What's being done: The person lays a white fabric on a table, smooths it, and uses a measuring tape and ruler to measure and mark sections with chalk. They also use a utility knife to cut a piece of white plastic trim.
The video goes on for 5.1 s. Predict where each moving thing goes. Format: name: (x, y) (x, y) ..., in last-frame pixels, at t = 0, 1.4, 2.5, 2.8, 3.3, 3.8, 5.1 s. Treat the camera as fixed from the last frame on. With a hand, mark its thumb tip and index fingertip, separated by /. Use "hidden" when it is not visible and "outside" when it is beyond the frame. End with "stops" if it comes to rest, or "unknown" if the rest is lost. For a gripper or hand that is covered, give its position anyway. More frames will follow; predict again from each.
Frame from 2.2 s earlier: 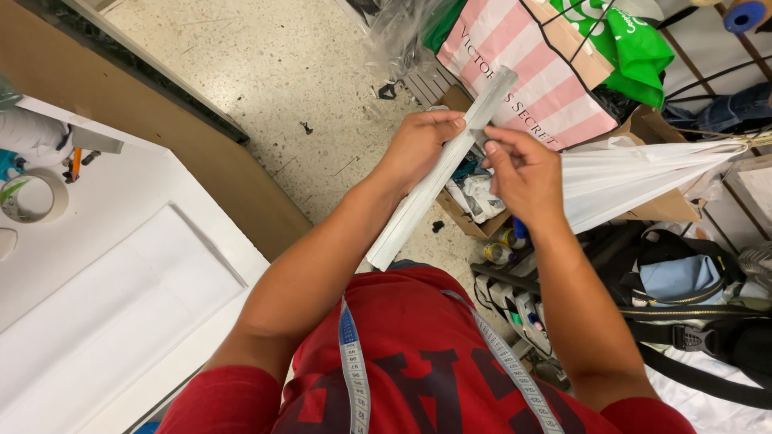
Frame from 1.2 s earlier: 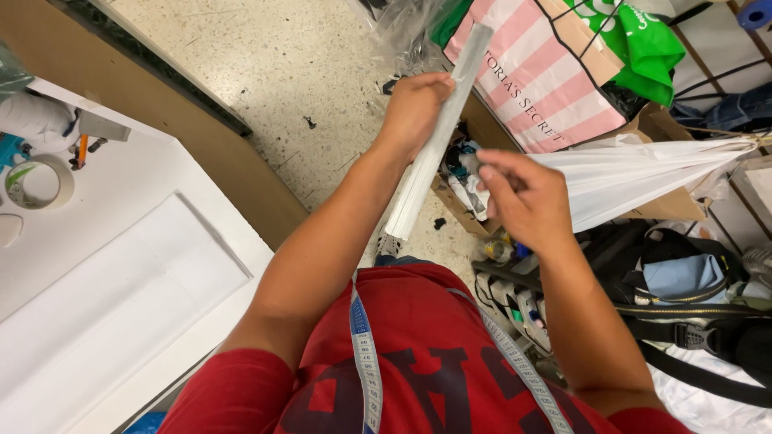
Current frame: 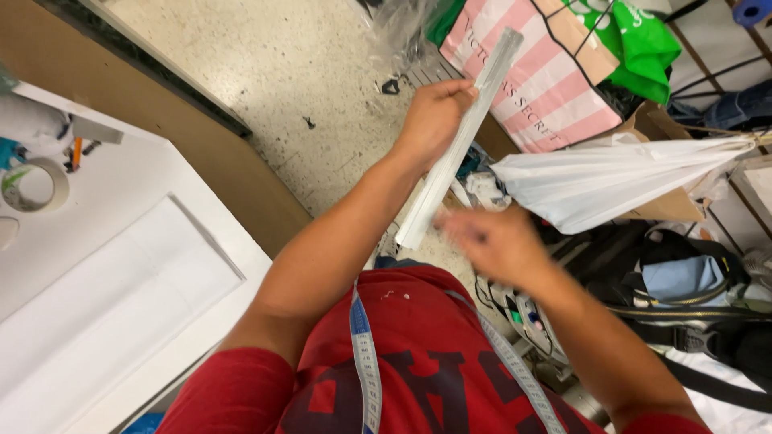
long translucent white plastic ruler: (460, 139) (458, 148) (472, 162) (471, 170) (473, 173) (472, 173) (453, 181)
blue utility knife: (479, 235) (524, 188) (522, 211) (503, 227) (515, 222) (554, 191) (562, 184)
left hand: (474, 90)/(487, 91) (478, 102)/(493, 95) (499, 119)/(512, 111) (501, 129)/(514, 121) (499, 128)/(513, 121) (502, 133)/(518, 126) (481, 143)/(497, 137)
right hand: (444, 232)/(429, 222) (492, 180)/(486, 162) (490, 203)/(481, 198) (473, 223)/(461, 215) (484, 214)/(476, 204) (522, 178)/(514, 187) (537, 178)/(535, 163)

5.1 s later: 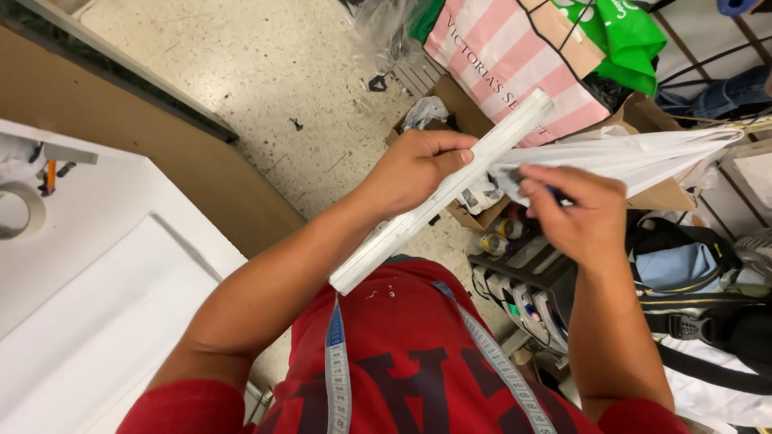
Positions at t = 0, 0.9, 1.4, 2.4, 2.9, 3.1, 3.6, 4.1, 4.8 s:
long translucent white plastic ruler: (442, 192) (445, 196) (443, 204) (453, 184) (388, 158) (379, 163) (408, 205) (395, 146) (407, 198)
blue utility knife: (551, 192) (546, 201) (552, 201) (529, 237) (496, 210) (479, 249) (542, 137) (445, 238) (511, 159)
left hand: (468, 152)/(483, 145) (473, 156)/(489, 151) (475, 165)/(491, 159) (463, 149)/(476, 140) (370, 143)/(336, 106) (353, 145)/(313, 118) (342, 218)/(354, 218) (379, 236)/(387, 196) (393, 213)/(418, 178)
right hand: (526, 186)/(523, 171) (517, 191)/(514, 180) (523, 189)/(512, 187) (515, 191)/(508, 195) (463, 218)/(461, 202) (434, 230)/(431, 206) (506, 141)/(515, 110) (445, 201)/(435, 193) (495, 126)/(488, 105)

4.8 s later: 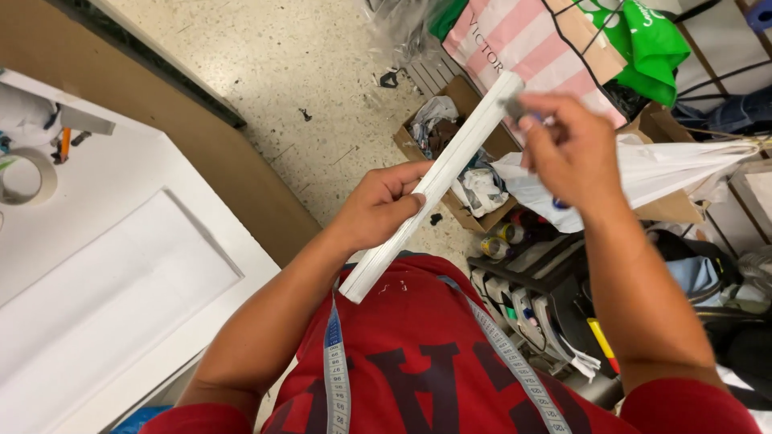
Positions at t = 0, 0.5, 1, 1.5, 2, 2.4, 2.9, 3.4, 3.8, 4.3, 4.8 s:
long translucent white plastic ruler: (431, 187) (443, 182) (452, 164) (460, 142) (457, 126) (467, 112) (470, 116) (470, 128) (468, 136) (456, 172) (465, 177)
blue utility knife: (539, 154) (507, 213) (510, 214) (502, 211) (489, 220) (477, 251) (487, 247) (462, 269) (542, 203) (522, 207) (529, 214)
left hand: (416, 200)/(443, 167) (426, 202)/(457, 168) (431, 181)/(462, 147) (446, 156)/(469, 118) (450, 126)/(472, 88) (458, 118)/(482, 79) (458, 123)/(479, 84) (456, 141)/(481, 105) (441, 169)/(451, 163) (451, 184)/(472, 171) (451, 183)/(469, 176)
right hand: (526, 121)/(521, 98) (483, 202)/(469, 191) (483, 197)/(475, 188) (476, 201)/(463, 188) (463, 213)/(450, 200) (450, 245)/(437, 239) (452, 235)/(441, 234) (436, 259)/(416, 256) (511, 197)/(504, 181) (495, 198)/(483, 179) (498, 202)/(490, 188)

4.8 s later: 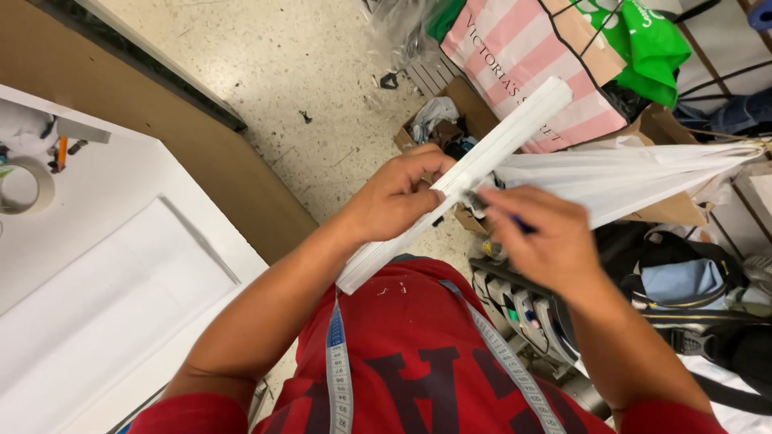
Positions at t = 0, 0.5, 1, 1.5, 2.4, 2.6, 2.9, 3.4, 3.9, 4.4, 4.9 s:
long translucent white plastic ruler: (454, 186) (450, 188) (446, 188) (444, 194) (431, 185) (435, 178) (434, 169) (408, 202) (352, 256) (310, 321) (210, 350)
blue utility knife: (519, 222) (567, 190) (582, 194) (592, 179) (515, 203) (510, 185) (482, 227) (484, 208) (454, 184) (98, 219) outside
left hand: (439, 191)/(458, 185) (437, 193)/(452, 190) (433, 200)/(456, 183) (433, 202)/(443, 198) (423, 190)/(435, 185) (424, 188)/(436, 178) (427, 180)/(443, 166) (428, 208)/(414, 187) (367, 255)/(355, 241) (292, 338)/(301, 327) (199, 387)/(208, 386)
right hand: (487, 210)/(479, 196) (541, 165)/(530, 168) (559, 173)/(544, 193) (589, 139)/(591, 112) (487, 182)/(478, 180) (497, 175)/(489, 156) (453, 219)/(445, 216) (465, 173)/(477, 169) (432, 211)/(447, 178) (57, 248)/(61, 245) (206, 406)/(196, 365)

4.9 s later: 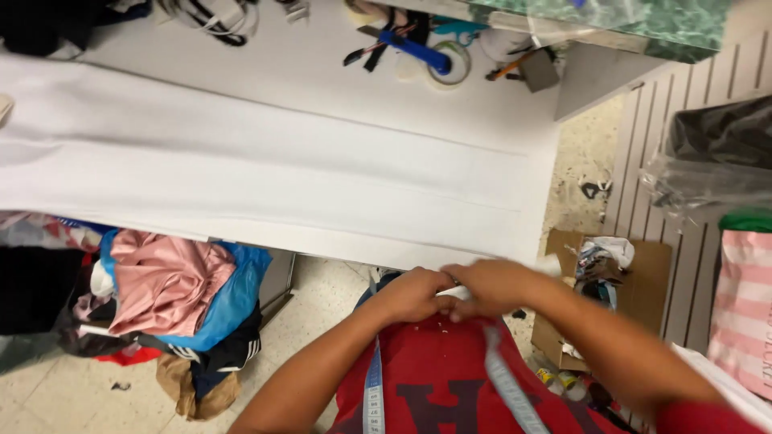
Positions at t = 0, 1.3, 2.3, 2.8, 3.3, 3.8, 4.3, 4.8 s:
long translucent white plastic ruler: (482, 286) (460, 202) (459, 197) stops
white tailor's chalk: (407, 69) (407, 69) (407, 69) (407, 69) (407, 69) (407, 69) (440, 84) (485, 166)
left hand: (453, 301)/(447, 303) (412, 214)/(429, 191) (463, 212)/(470, 165) (456, 233)/(469, 159) (452, 230)/(465, 159) (455, 231)/(465, 173) (449, 227)/(464, 152) (452, 228)/(466, 158)
right hand: (453, 320)/(444, 279) (442, 243)/(475, 206) (434, 269)/(456, 243) (435, 277)/(446, 257) (458, 242)/(466, 227) (399, 84)/(413, 54) (439, 89)/(435, 87) (485, 169)/(489, 161)

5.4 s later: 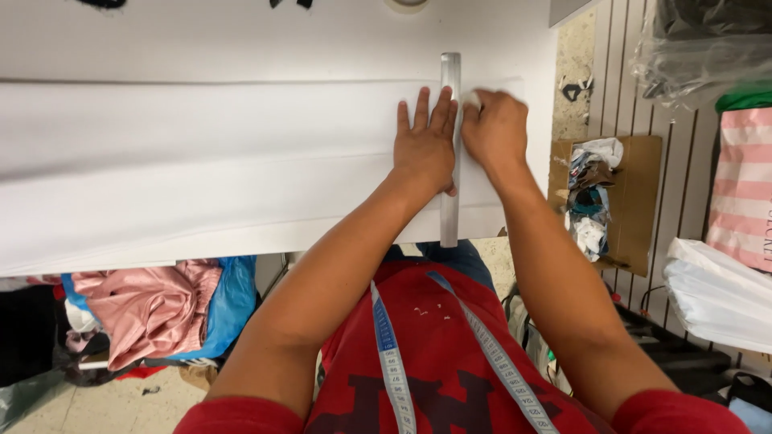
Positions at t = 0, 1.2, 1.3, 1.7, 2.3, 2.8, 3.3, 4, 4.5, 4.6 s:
white tailor's chalk: (472, 102) (482, 132) (478, 116) (472, 81) (468, 219) hidden hidden hidden hidden hidden
long white fabric: (229, 165) (229, 165) (229, 165) (229, 165) (229, 165) (257, 168) (254, 168) (239, 166) (221, 171) (230, 169)
left hand: (450, 192)/(453, 103) (451, 195)/(454, 104) (451, 195)/(454, 103) (451, 194)/(455, 104) (448, 194)/(455, 102) (451, 195)/(455, 103) (452, 179)/(455, 115) (463, 167)/(455, 106) (470, 185)/(485, 110) (448, 188)/(455, 116)
right hand: (473, 105)/(476, 122) (482, 143)/(488, 115) (479, 121)/(486, 99) (474, 86)/(475, 63) (471, 226)/(467, 207) (513, 206)/(528, 210) (503, 179)/(504, 160) (454, 159)/(450, 141) (469, 161)/(475, 154) (464, 164)/(468, 156)

